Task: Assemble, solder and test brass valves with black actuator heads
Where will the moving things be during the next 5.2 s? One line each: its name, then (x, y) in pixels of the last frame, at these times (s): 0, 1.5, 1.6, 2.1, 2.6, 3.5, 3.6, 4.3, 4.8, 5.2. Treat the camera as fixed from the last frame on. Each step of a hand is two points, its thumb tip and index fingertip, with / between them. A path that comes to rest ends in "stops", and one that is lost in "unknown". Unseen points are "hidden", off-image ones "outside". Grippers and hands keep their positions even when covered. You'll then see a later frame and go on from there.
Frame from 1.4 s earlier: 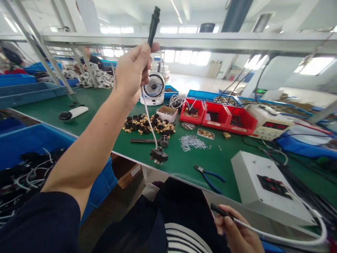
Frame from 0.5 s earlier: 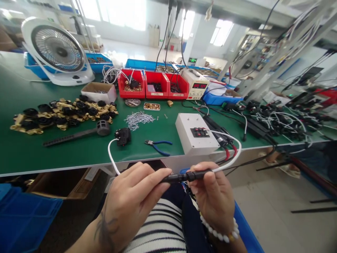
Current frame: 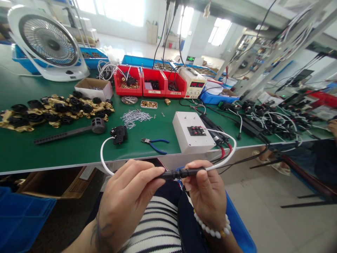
black actuator head with white cable: (120, 134) (131, 138) (135, 141) (153, 173) (155, 180) (130, 137) stops
white test lead with black connector: (191, 172) (163, 169) (163, 169) (163, 169) (163, 169) (163, 169) (163, 169) hidden hidden hidden
brass valve with black collar: hidden hidden hidden hidden hidden hidden hidden hidden (136, 169) (126, 159)
left hand: (161, 177)/(163, 173) (130, 142)/(126, 133) (132, 147)/(129, 137) (138, 173)/(133, 177) (138, 179)/(136, 192) (126, 142)/(126, 133) (127, 140)/(124, 129) (62, 120)/(54, 116) (155, 178)/(136, 159) (123, 159)/(135, 152)
right hand: (200, 169)/(190, 166) (192, 116)/(191, 112) (189, 116)/(187, 114) (187, 115)/(185, 117) (187, 115)/(185, 117) (152, 147)/(152, 138) (154, 146)/(153, 140) (148, 158)/(145, 153) (137, 182)/(139, 161) (152, 149)/(157, 143)

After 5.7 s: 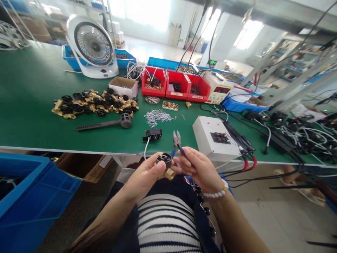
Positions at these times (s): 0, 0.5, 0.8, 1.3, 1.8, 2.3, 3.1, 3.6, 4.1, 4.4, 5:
blue-handled cutting pliers: (178, 145) (207, 170) (203, 187) (178, 177) (158, 170) (128, 160) (115, 153) (111, 157) (106, 156) (103, 157) (97, 153)
brass valve with black collar: (165, 165) (155, 159) (154, 160) (149, 166) (125, 166) (101, 165) (88, 154) (88, 164) (87, 168) (86, 169) (80, 168)
left hand: (165, 159)/(172, 162) (165, 167)/(162, 147) (162, 169)/(158, 146) (165, 173)/(152, 150) (146, 171)/(133, 154) (119, 163)/(111, 155) (85, 156)/(96, 141) (108, 165)/(99, 153) (107, 163)/(99, 157) (105, 163)/(98, 160) (101, 161)/(90, 158)
right hand: (184, 146)/(179, 155) (213, 174)/(190, 168) (186, 181)/(173, 172) (172, 164)/(163, 192) (147, 162)/(145, 188) (116, 156)/(120, 183) (111, 144)/(109, 170) (105, 152)/(110, 180) (98, 154)/(109, 182) (96, 154)/(107, 182) (91, 150)/(100, 180)

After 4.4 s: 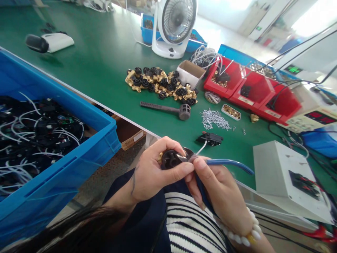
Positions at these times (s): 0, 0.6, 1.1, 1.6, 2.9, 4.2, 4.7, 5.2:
blue-handled cutting pliers: (206, 164) (203, 158) (201, 158) (195, 155) (230, 151) (234, 154) stops
brass valve with black collar: (168, 160) (167, 157) (168, 157) (163, 151) (182, 158) (176, 159) (183, 165) (182, 166)
left hand: (191, 164)/(182, 156) (190, 161)/(180, 153) (190, 159)/(178, 149) (187, 157)/(175, 145) (197, 169)/(191, 145) (193, 170)/(188, 143) (186, 166)/(197, 153) (191, 171)/(196, 153)
right hand: (195, 155)/(190, 187) (192, 148)/(184, 181) (193, 147)/(184, 182) (185, 143)/(181, 177) (226, 152)/(227, 155) (201, 160)/(198, 159) (192, 179)/(192, 181) (200, 178)/(198, 178)

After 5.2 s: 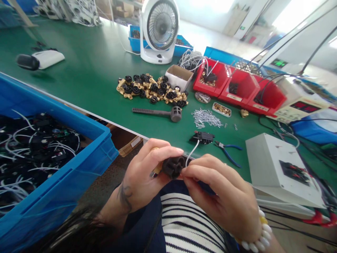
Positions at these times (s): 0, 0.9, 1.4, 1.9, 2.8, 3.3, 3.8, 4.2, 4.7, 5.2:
black actuator head with white cable: (203, 138) (203, 138) (203, 138) (203, 138) (210, 139) (219, 150) (265, 170) (255, 162) (257, 168) (246, 165)
brass valve with black collar: (171, 167) (171, 167) (178, 164) (176, 163) (248, 191) (237, 186) (247, 198) (254, 188) (264, 204) (253, 199)
left hand: (180, 170)/(181, 153) (184, 172)/(180, 152) (187, 164)/(190, 150) (189, 171)/(184, 150) (214, 144)/(209, 130) (220, 129)/(224, 137) (265, 167)/(262, 141) (258, 203)/(252, 145) (253, 211)/(261, 161) (247, 206)/(242, 159)
right hand: (187, 176)/(184, 176) (193, 165)/(193, 174) (194, 175)/(192, 175) (195, 163)/(193, 166) (249, 211)/(239, 178) (252, 200)/(231, 176) (256, 208)/(241, 184) (269, 195)/(241, 173) (334, 203)/(276, 166) unknown

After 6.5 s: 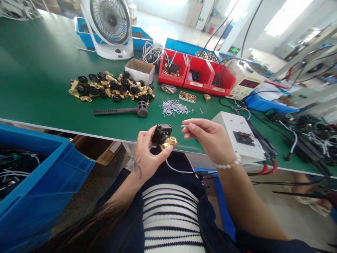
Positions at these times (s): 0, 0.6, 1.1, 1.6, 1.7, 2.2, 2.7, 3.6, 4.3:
black actuator head with white cable: (162, 134) (176, 140) (179, 142) (172, 139) (169, 135) (171, 135) stops
blue-handled cutting pliers: (199, 133) (199, 133) (199, 133) (199, 133) (199, 133) (193, 133) (206, 135) (226, 121) (196, 140)
brass valve with black collar: (169, 143) (183, 162) (187, 167) (177, 155) (174, 148) (176, 143) (175, 143) (175, 145) (174, 146)
small silver metal pin: (184, 126) (193, 145) (185, 150) (180, 142) hidden hidden hidden hidden hidden
left hand: (170, 146)/(159, 126) (183, 166)/(171, 130) (188, 170)/(173, 132) (178, 159)/(170, 131) (176, 153)/(168, 128) (177, 147)/(169, 128) (177, 147)/(169, 128) (176, 149)/(171, 128) (175, 150)/(172, 129)
right hand: (188, 124)/(182, 123) (200, 137)/(196, 142) (192, 143)/(189, 147) (186, 137)/(188, 120) (191, 132)/(198, 116) (190, 135)/(194, 128) (204, 124)/(195, 133) (210, 128)/(211, 124) (198, 140)/(195, 134)

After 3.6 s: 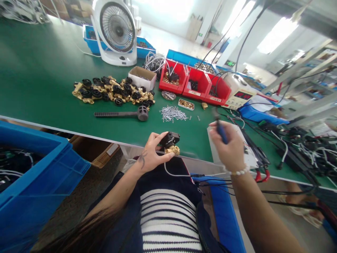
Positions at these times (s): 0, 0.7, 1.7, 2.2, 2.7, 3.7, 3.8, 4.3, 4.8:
blue-handled cutting pliers: (220, 129) (192, 145) (187, 146) (239, 125) (249, 127) (270, 131) (189, 145) (203, 136) (236, 138)
right hand: (206, 135)/(207, 131) (194, 145)/(192, 140) (197, 143)/(194, 137) (211, 133)/(211, 127) unknown

